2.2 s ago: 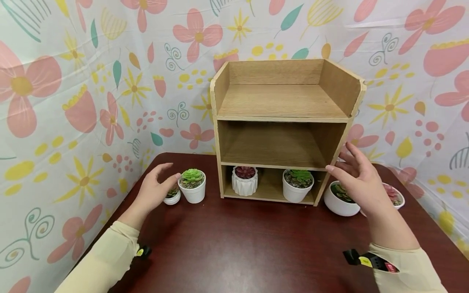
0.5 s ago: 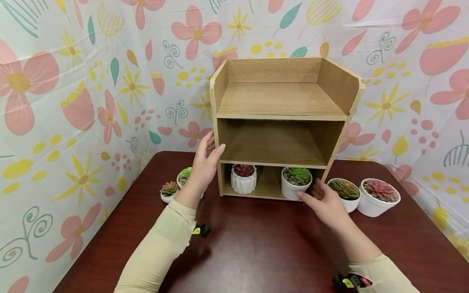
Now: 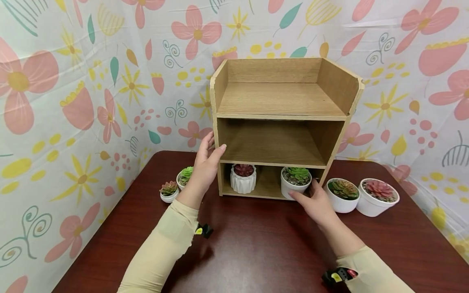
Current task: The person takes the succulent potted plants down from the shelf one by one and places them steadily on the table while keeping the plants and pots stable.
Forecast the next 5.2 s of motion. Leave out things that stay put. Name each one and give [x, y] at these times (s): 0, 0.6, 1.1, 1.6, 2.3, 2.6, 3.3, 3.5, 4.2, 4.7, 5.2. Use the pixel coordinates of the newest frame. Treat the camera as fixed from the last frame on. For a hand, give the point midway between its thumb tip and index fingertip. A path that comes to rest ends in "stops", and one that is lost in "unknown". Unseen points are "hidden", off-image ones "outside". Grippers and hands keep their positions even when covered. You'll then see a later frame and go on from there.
green succulent in white tapered pot: [295, 183] [295, 183] [293, 182] [293, 182] [289, 183] [288, 185] [293, 193] [298, 195] [325, 200] [356, 207] [371, 212]
right hand: [305, 182] [303, 178] [303, 175] [301, 174] [298, 176] [296, 179] [302, 187] [305, 188] [330, 195] [359, 200] [375, 209]

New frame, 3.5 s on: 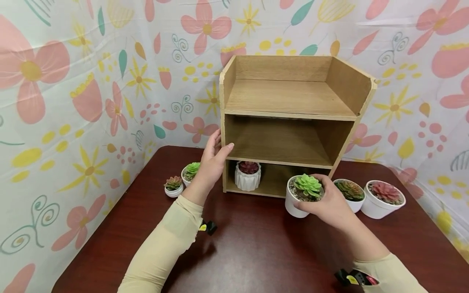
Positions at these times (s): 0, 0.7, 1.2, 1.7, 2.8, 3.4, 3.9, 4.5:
green succulent in white tapered pot: [303, 195] [331, 201] [363, 209] [378, 215] [376, 217] [378, 218] stops
right hand: [310, 188] [336, 195] [365, 202] [381, 211] [382, 212] [387, 208] [399, 198] [387, 176]

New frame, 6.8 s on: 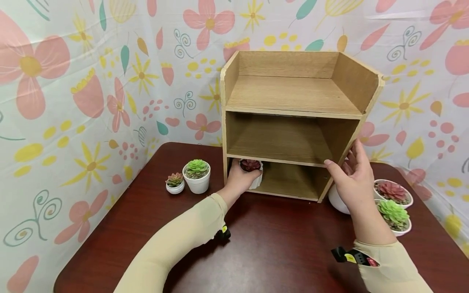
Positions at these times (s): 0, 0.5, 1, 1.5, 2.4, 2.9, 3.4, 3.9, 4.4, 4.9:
dark red succulent in white ribbed pot: [251, 173] [251, 173] [252, 174] [256, 180] [222, 194] [205, 199] [196, 198] stops
left hand: [260, 162] [261, 165] [261, 164] [267, 173] [232, 187] [214, 192] [206, 192] [203, 191] stops

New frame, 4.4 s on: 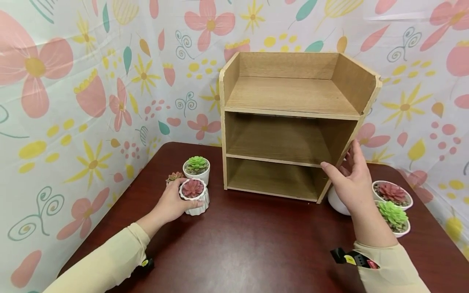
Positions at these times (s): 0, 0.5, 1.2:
left hand: [203, 192] [200, 191] [193, 183]

